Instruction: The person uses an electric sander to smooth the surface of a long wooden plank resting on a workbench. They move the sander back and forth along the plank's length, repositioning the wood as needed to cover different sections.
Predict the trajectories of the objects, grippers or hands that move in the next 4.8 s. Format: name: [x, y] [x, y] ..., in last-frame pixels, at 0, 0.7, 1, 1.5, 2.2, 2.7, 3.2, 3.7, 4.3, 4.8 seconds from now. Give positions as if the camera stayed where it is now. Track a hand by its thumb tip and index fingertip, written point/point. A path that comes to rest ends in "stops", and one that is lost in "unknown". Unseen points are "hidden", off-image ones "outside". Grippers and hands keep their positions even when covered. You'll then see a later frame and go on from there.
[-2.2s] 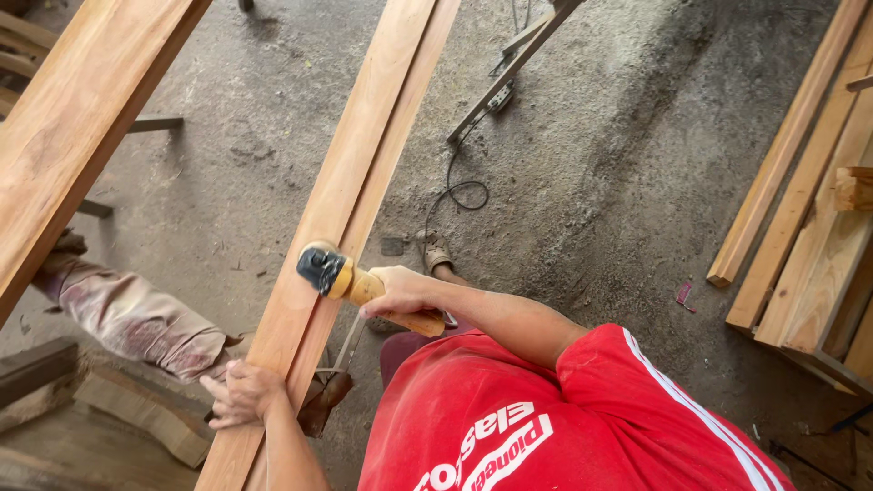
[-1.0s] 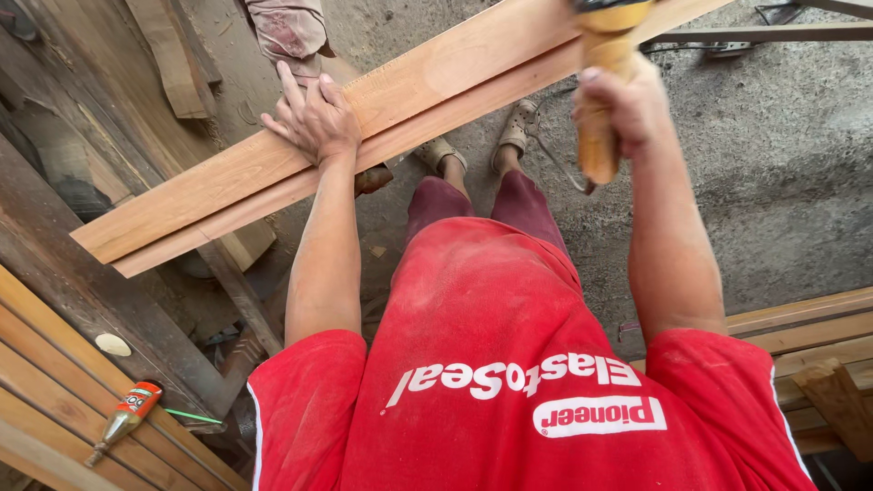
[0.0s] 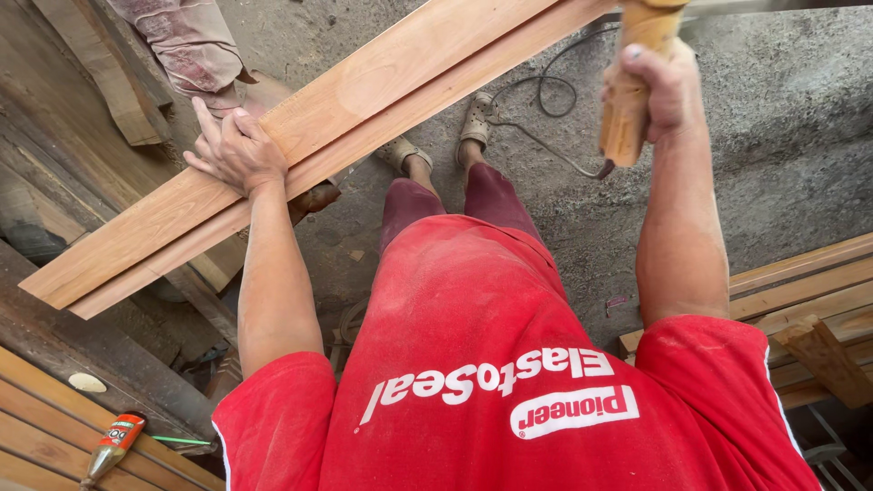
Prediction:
yellow and black electric sander: [647, 34] outside outside [422, 146] [237, 256] [292, 213] [163, 285] [194, 267] [276, 216] [111, 300]
left hand: [239, 115]/[246, 117] [235, 120]/[242, 124] [239, 116]/[240, 121] [234, 127]/[220, 105] [116, 267]/[79, 259] [133, 272]/[92, 271] [160, 316]/[200, 279] [187, 282]/[240, 260] [282, 225]/[327, 221] [108, 318]/[158, 292]
right hand: [624, 58]/[621, 38] [610, 30]/[608, 12] outside [418, 176]/[419, 157] [240, 281]/[246, 258] [289, 236]/[299, 217] [180, 313]/[184, 290] [206, 298]/[206, 277] [283, 256]/[283, 239] [137, 326]/[137, 305]

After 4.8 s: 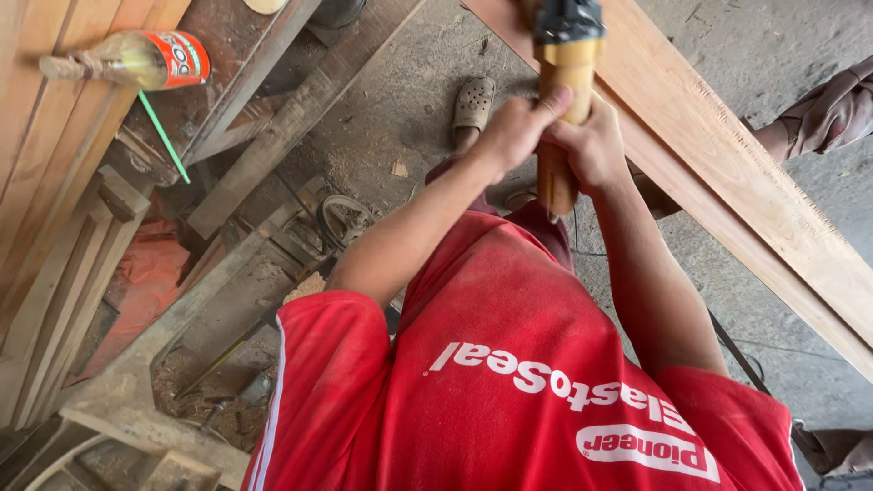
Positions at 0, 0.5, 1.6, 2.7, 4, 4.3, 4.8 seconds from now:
yellow and black electric sander: [567, 79] [562, 69] [682, 199] [570, 88] [678, 231] [707, 268] [732, 276]
left hand: [566, 96]/[570, 124] [558, 85]/[563, 119] [687, 210]/[667, 226] [562, 107]/[559, 138] [681, 240]/[661, 249] [710, 280]/[674, 283] [705, 256]/[687, 237]
right hand: [547, 129]/[551, 106] [538, 114]/[546, 93] [658, 230]/[663, 207] [547, 136]/[555, 109] [653, 257]/[662, 233] [682, 292]/[690, 271] [707, 283]/[707, 271]

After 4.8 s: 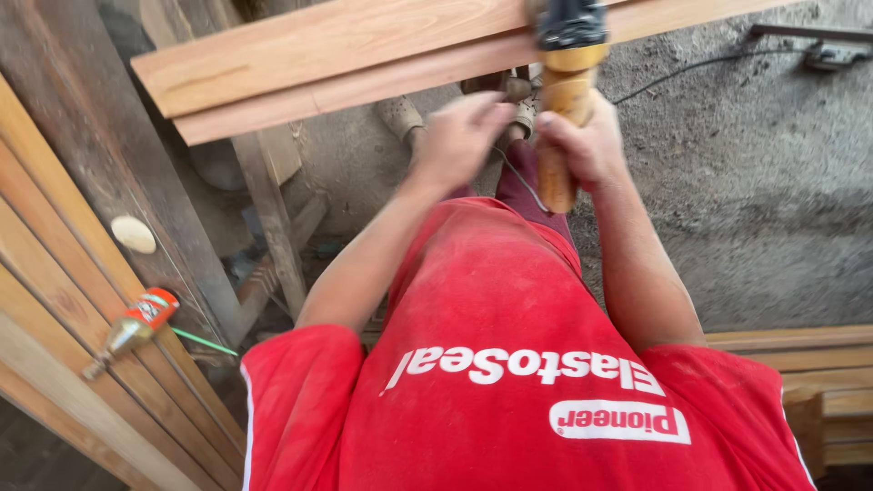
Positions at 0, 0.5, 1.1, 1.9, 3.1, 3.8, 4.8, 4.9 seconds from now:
yellow and black electric sander: [567, 85] [633, 78] [560, 78] [537, 52] [640, 20] [587, 59] [639, 83] [709, 72]
left hand: [503, 106]/[495, 96] [308, 52]/[259, 13] stops
right hand: [544, 119]/[548, 102] [607, 104]/[607, 90] [541, 111]/[548, 89] [522, 79]/[531, 65] [621, 49]/[621, 39] [573, 91]/[577, 68] [620, 111]/[622, 89] [686, 91]/[679, 77]

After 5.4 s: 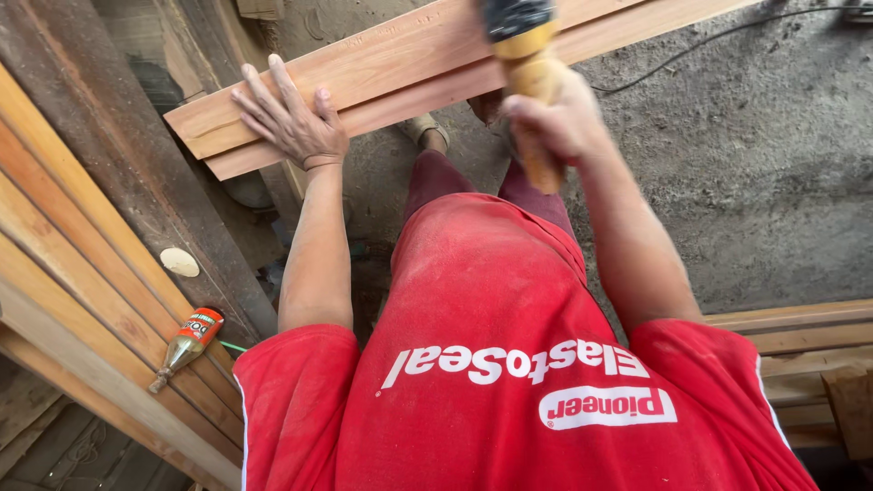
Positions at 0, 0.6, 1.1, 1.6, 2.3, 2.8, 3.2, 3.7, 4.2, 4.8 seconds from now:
yellow and black electric sander: [528, 68] [707, 14] outside [705, 63] outside [634, 36] outside [440, 108] [313, 145] [284, 155]
left hand: [318, 87]/[271, 58] [316, 91]/[270, 61] [304, 82]/[259, 58] [385, 53]/[305, 26] [414, 82]/[316, 26] [417, 85]/[317, 25] [427, 69]/[331, 41] [411, 165]/[405, 141] [310, 175]/[361, 152] [275, 178]/[330, 161]
right hand: [517, 105]/[522, 84] [683, 46]/[677, 34] outside [688, 98]/[685, 76] outside [630, 77]/[629, 54] outside [440, 145]/[444, 130] [331, 187]/[331, 158] [303, 194]/[310, 166]

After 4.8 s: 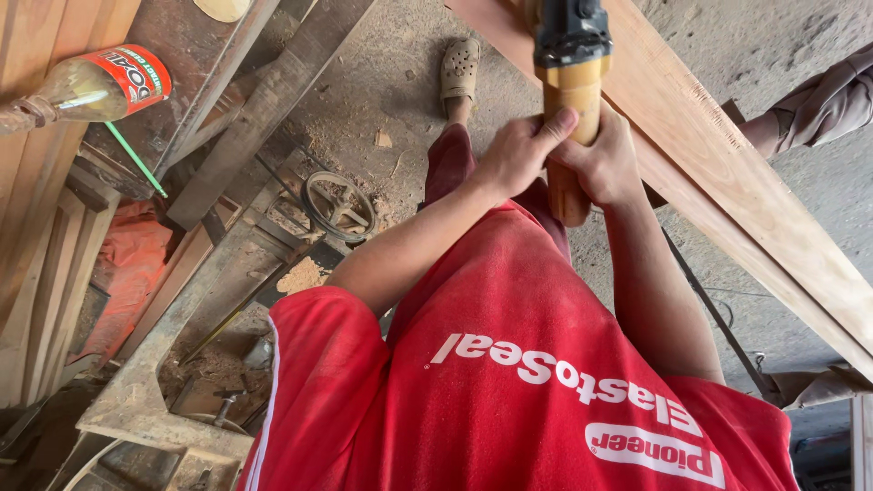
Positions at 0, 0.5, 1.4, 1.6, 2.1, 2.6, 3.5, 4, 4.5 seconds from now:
yellow and black electric sander: [572, 93] [541, 57] [549, 56] [552, 25] [640, 136] [693, 209] [559, 36] [557, 33] [614, 123]
left hand: [570, 117]/[575, 135] [536, 84]/[558, 105] [543, 82]/[545, 119] [549, 48]/[556, 84] [647, 155]/[625, 177] [696, 226]/[642, 241] [557, 60]/[556, 104] [559, 51]/[563, 93] [617, 141]/[602, 164]
right hand: [551, 146]/[562, 121] [523, 115]/[535, 92] [529, 111]/[535, 84] [536, 86]/[541, 62] [618, 179]/[621, 153] [670, 238]/[670, 218] [539, 100]/[545, 67] [537, 90]/[544, 61] [594, 169]/[600, 138]

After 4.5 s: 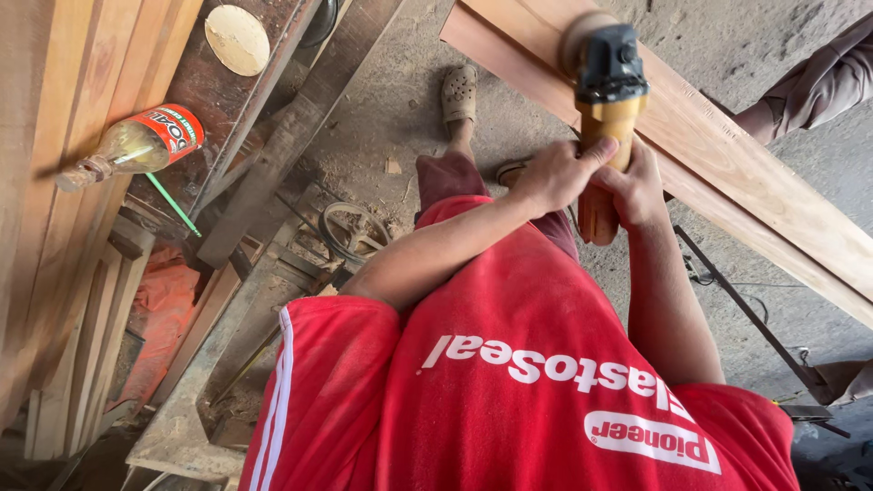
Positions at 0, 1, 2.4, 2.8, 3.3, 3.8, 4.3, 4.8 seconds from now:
yellow and black electric sander: [607, 125] [614, 141] [663, 175] [707, 200] [762, 245] [701, 202] [779, 258] [681, 217]
left hand: [611, 141]/[601, 165] [612, 156]/[599, 178] [571, 4]/outside outside outside stops
right hand: [593, 170]/[596, 142] [591, 177]/[596, 147] [641, 192]/[646, 176] [686, 211]/[684, 200] [754, 249]/[743, 237] [682, 215]/[684, 200] [774, 259]/[763, 247] [663, 236]/[668, 217]

